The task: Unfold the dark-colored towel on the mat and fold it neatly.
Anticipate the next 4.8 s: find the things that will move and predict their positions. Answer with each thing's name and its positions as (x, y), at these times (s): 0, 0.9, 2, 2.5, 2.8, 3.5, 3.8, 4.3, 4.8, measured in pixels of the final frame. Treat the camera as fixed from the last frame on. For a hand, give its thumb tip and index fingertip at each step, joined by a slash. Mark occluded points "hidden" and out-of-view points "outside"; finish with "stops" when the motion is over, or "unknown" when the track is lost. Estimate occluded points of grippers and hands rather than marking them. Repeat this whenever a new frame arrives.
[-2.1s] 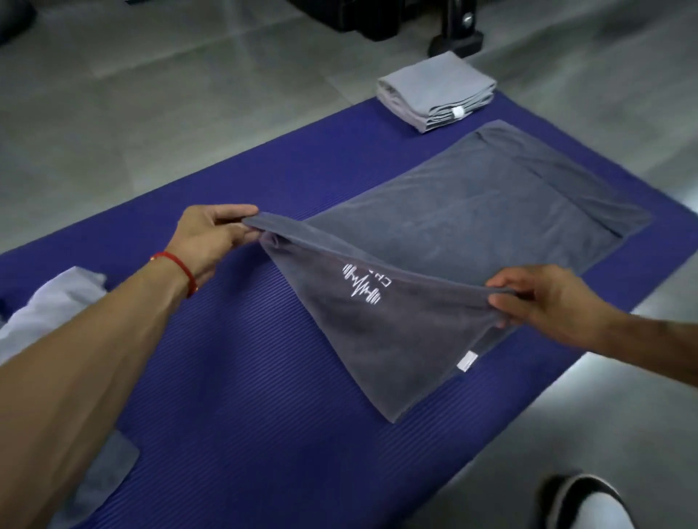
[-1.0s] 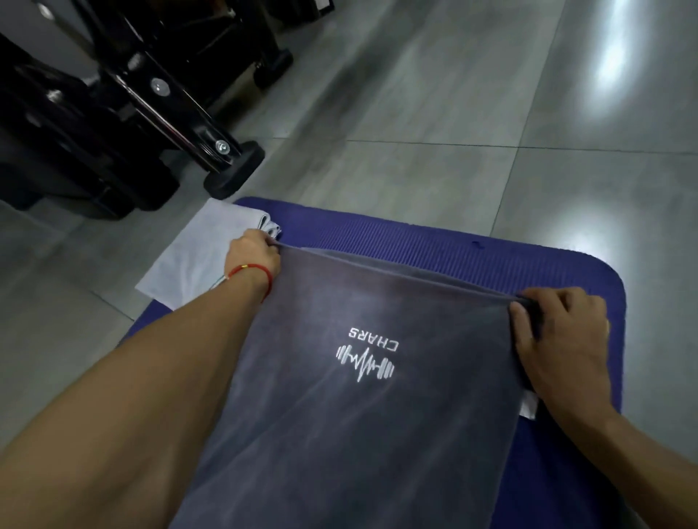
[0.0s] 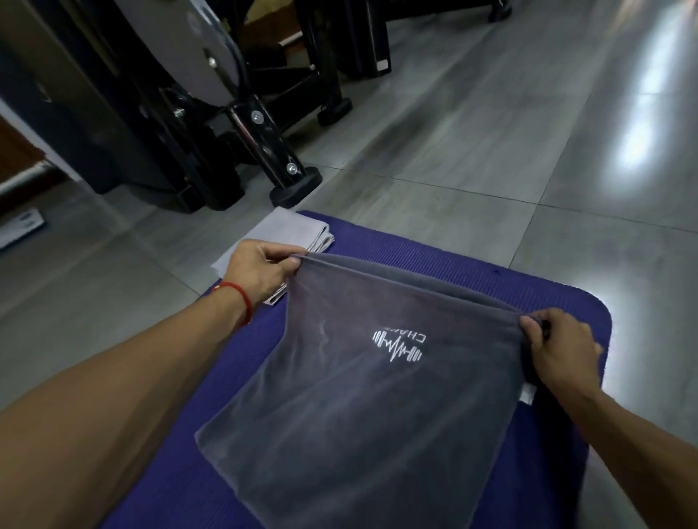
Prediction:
dark gray towel with white logo: (376, 393) outside outside outside outside outside outside outside outside
right hand: (525, 309)/(523, 325) outside outside outside outside (205, 415)/(235, 409) (202, 410)/(213, 401) (217, 398)/(224, 381) outside/(212, 499)

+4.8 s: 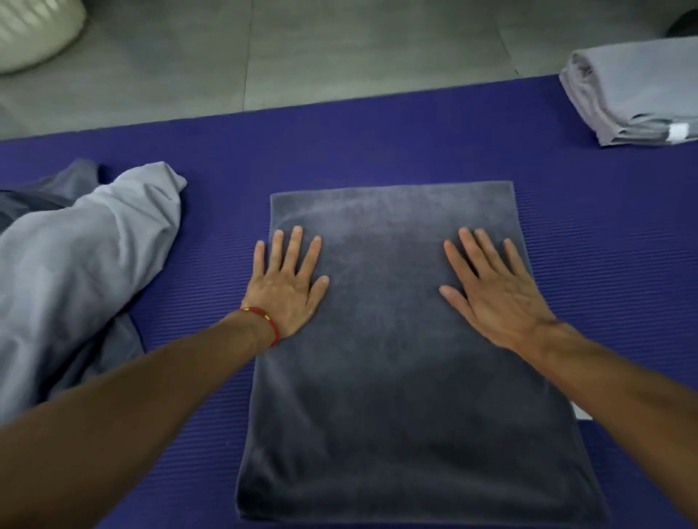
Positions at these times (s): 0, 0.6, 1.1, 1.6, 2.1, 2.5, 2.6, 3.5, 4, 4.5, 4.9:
dark gray towel with white logo: (404, 344) (397, 347) (396, 346) (391, 330) (392, 315) (392, 352) (392, 392) (393, 331) stops
left hand: (322, 278)/(311, 241) outside/(375, 459) (335, 517)/(351, 485) (303, 462)/(327, 443) (249, 350)/(263, 342) (226, 400)/(242, 395) (229, 432)/(241, 439) (250, 277)/(246, 296) (260, 378)/(249, 340) (335, 442)/(348, 387) (349, 410)/(366, 366)
right hand: (450, 288)/(459, 249) (482, 508)/(452, 438) (491, 512)/(460, 481) (531, 492)/(510, 465) (573, 367)/(556, 357) (596, 386)/(580, 391) (612, 443)/(586, 437) (521, 256)/(531, 273) (503, 322)/(544, 324) (503, 321)/(518, 330) (491, 295)/(499, 302)

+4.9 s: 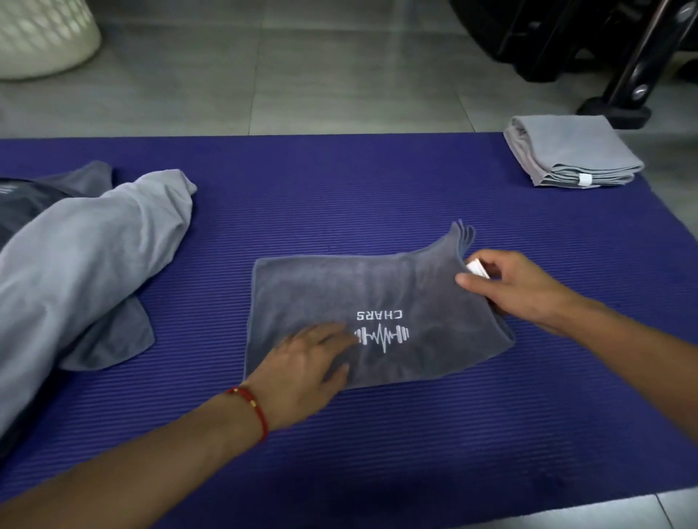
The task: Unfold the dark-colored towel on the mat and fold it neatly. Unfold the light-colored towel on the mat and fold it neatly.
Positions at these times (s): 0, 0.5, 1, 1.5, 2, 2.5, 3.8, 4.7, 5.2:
dark gray towel with white logo: (376, 313) (322, 314) (313, 315) (313, 321) (313, 321) (311, 316) (605, 100) (547, 165) (568, 138)
left hand: (350, 361)/(361, 334) (295, 263)/(306, 256) (266, 298)/(267, 279) (262, 305)/(252, 308) (261, 304)/(242, 292) (338, 366)/(339, 354) outside (478, 194)/(459, 158) (453, 196)/(460, 160)
right hand: (457, 277)/(462, 282) (339, 289)/(324, 279) (358, 372)/(353, 324) (362, 378)/(360, 358) (342, 314)/(341, 270) (385, 350)/(362, 311) outside (605, 144)/(614, 128) (441, 254)/(432, 233)

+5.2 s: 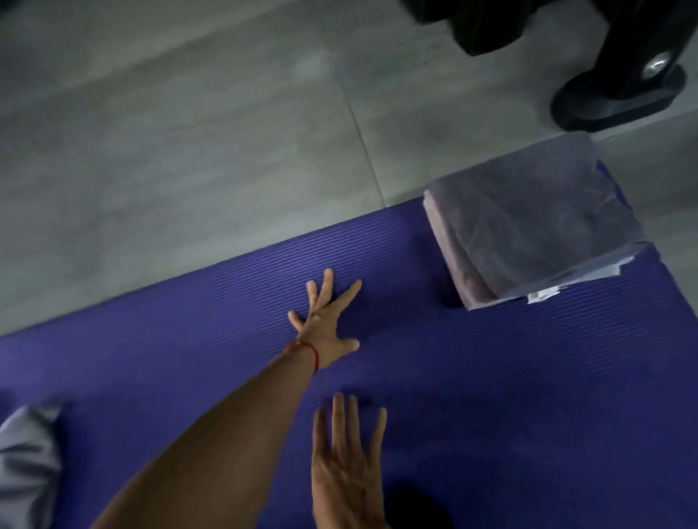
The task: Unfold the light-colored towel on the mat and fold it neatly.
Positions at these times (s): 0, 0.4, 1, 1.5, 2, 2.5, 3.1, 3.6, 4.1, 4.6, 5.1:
light gray towel: (27, 464) (27, 464) (27, 464) (27, 464) outside outside outside outside outside outside outside
left hand: (354, 344)/(359, 282) outside/(190, 511) outside/(192, 497) outside outside outside outside outside outside outside outside
right hand: (323, 487)/(322, 429) outside/(245, 466) outside/(245, 465) outside outside outside outside outside outside outside outside

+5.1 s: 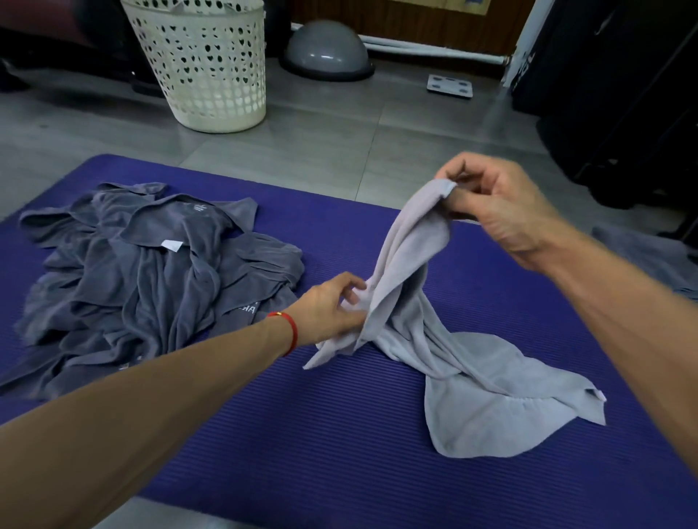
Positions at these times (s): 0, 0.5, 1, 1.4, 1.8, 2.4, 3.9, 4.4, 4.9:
light gray towel: (425, 333) (430, 319) (442, 323) (487, 287) (540, 348) (571, 389) (537, 374) (499, 387) (429, 402)
left hand: (368, 314)/(365, 291) (318, 291)/(310, 301) (296, 284)/(300, 286) (355, 121)/(357, 134) (475, 210)/(468, 220) (590, 278)/(581, 277) (392, 280)/(393, 276) (389, 439)/(370, 414) (386, 479)/(365, 464)
right hand: (436, 200)/(434, 194) (511, 217)/(508, 220) (560, 205)/(559, 219) outside outside outside (437, 389)/(423, 359) (439, 365)/(433, 352) (358, 308)/(353, 298)

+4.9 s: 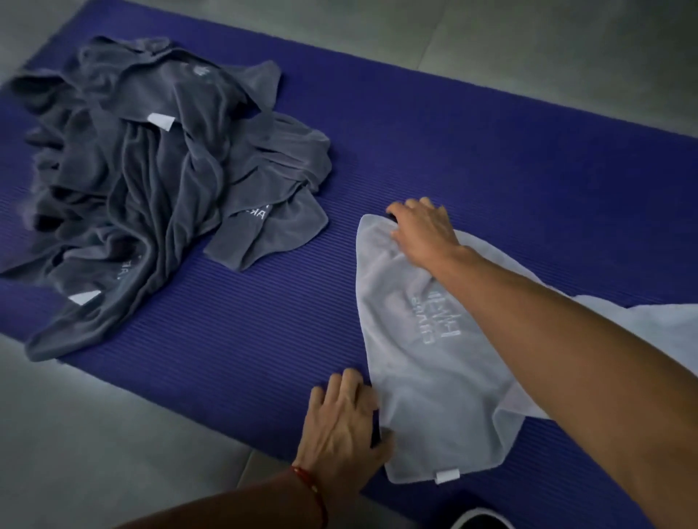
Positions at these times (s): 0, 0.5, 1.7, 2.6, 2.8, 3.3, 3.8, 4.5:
light gray towel: (469, 360) (494, 339) (553, 348) (536, 358) (529, 361) (590, 356) (656, 393) (640, 382)
left hand: (396, 437)/(375, 413) (317, 315)/(313, 321) (377, 386)/(395, 376) (315, 400)/(352, 376) (386, 385)/(407, 356) (674, 435)/outside (696, 370)/(695, 343) (660, 305)/outside
right hand: (396, 225)/(392, 211) (417, 136)/(415, 128) (603, 497)/(592, 457) outside/(629, 495) (644, 528)/(646, 480) outside outside outside

